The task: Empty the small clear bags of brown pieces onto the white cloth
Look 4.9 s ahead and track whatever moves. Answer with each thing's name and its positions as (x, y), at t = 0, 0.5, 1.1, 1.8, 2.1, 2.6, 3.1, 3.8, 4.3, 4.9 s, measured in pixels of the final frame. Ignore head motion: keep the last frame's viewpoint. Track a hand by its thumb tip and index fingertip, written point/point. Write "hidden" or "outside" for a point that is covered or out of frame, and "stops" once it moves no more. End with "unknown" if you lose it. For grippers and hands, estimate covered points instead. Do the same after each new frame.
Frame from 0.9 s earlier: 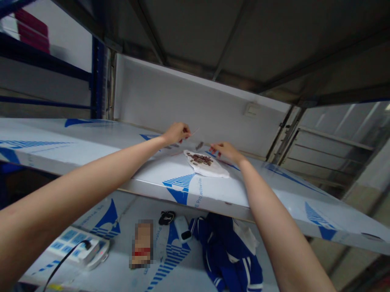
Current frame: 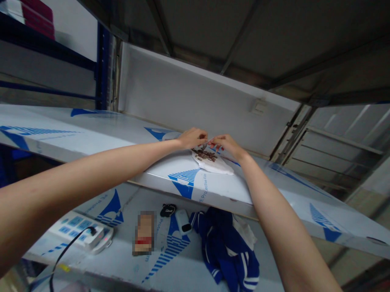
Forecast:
small clear plastic bag: (206, 148) (208, 145) (210, 146) (207, 132) (203, 138) (205, 138) (207, 139) (210, 135) (211, 141) (209, 139)
left hand: (207, 140)/(204, 145) (207, 139)/(205, 141) (208, 138)/(204, 139) (208, 133)/(209, 130) (201, 135)/(203, 128) (201, 132)/(205, 129) (203, 128)/(204, 132) (208, 136)/(207, 123) (202, 141)/(202, 142) (205, 145)/(205, 145)
right hand: (212, 142)/(210, 146) (213, 141)/(213, 145) (209, 138)/(206, 145) (214, 133)/(208, 131) (209, 147)/(205, 145) (211, 148)/(209, 151) (211, 151)/(210, 153) (211, 147)/(210, 150) (208, 146)/(207, 145) (208, 145)/(209, 144)

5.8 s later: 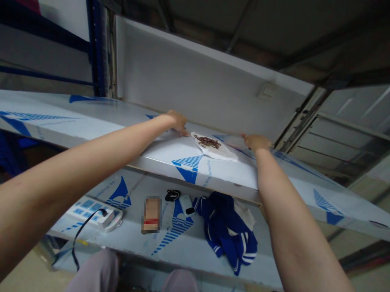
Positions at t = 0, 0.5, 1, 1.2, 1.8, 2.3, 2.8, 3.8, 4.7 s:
small clear plastic bag: hidden hidden (177, 123) (176, 123) (209, 132) (210, 132) stops
left hand: (188, 135)/(181, 129) (177, 134)/(178, 129) (180, 121)/(177, 121) (179, 119)/(177, 121) (213, 128)/(206, 129) (212, 129)/(211, 131) (213, 126)/(208, 128) (210, 127)/(207, 129) (214, 129)/(209, 132)
right hand: (241, 135)/(243, 143) (236, 135)/(242, 141) (236, 130)/(234, 137) (231, 130)/(229, 137) (213, 123)/(209, 131) (211, 125)/(210, 132) (213, 121)/(209, 130) (216, 120)/(213, 126) (213, 124)/(209, 128)

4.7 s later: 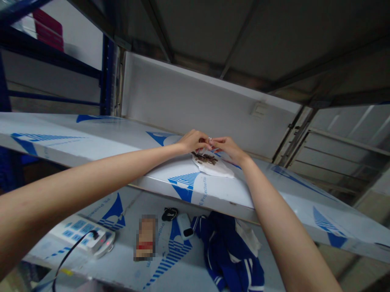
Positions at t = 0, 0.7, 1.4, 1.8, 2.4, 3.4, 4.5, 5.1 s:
small clear plastic bag: (208, 148) (208, 148) (207, 149) (209, 145) (205, 137) (209, 136) (216, 137) (211, 142)
left hand: (210, 146)/(205, 149) (209, 145)/(206, 148) (203, 144)/(201, 146) (208, 137)/(201, 150) (202, 143)/(202, 138) (203, 147)/(202, 137) (205, 142)/(205, 142) (202, 138)/(201, 140)
right hand: (208, 143)/(205, 146) (207, 146)/(204, 146) (210, 145)/(206, 146) (213, 137)/(210, 138) (207, 148)/(203, 147) (210, 144)/(210, 151) (215, 143)/(214, 144) (213, 143)/(210, 146)

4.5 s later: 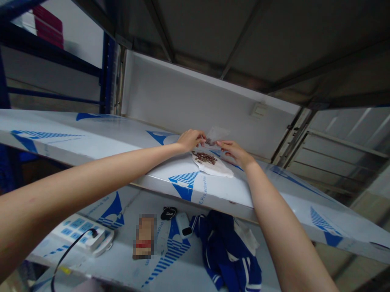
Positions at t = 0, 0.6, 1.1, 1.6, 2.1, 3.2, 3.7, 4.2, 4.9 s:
left hand: (205, 142)/(205, 142) (202, 137)/(201, 139) (207, 144)/(204, 146) (206, 147)/(203, 150) (205, 146)/(202, 150) (185, 145)/(181, 142) (175, 140)/(179, 141) unknown
right hand: (215, 143)/(214, 144) (213, 143)/(210, 146) (210, 148)/(209, 149) (210, 149)/(208, 149) (209, 145)/(210, 148) unknown

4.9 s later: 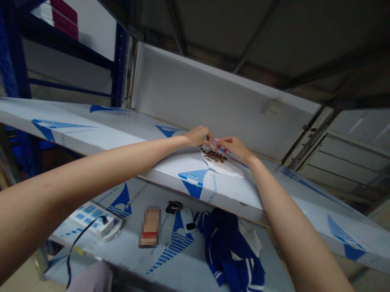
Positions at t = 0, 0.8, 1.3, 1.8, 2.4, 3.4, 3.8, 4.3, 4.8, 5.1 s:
small clear plastic bag: (213, 145) (216, 147) (215, 149) (217, 149) (217, 149) (214, 145) (221, 147) (222, 131) (218, 132) (216, 133)
left hand: (212, 146)/(210, 146) (214, 145)/(211, 145) (214, 146)/(212, 148) (216, 145)/(213, 148) (216, 148)/(211, 149) (212, 138)/(212, 141) (220, 143)/(215, 146) (221, 137)/(218, 145) (213, 140)/(213, 130) (210, 140)/(210, 129)
right hand: (213, 140)/(214, 148) (216, 141)/(216, 149) (217, 140)/(220, 151) (218, 142)/(216, 145) (215, 141)/(216, 144) (221, 147)/(221, 151) (219, 143)/(214, 145) (227, 130)/(220, 127) (220, 142)/(216, 142) (221, 142)/(220, 146)

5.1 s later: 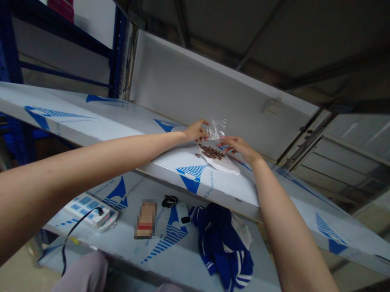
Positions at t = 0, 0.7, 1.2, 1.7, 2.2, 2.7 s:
small clear plastic bag: (216, 131) (217, 135) (222, 130) (224, 132) (220, 126) (224, 130)
left hand: (209, 137)/(210, 126) (176, 164)/(185, 154) (194, 147)/(204, 143) unknown

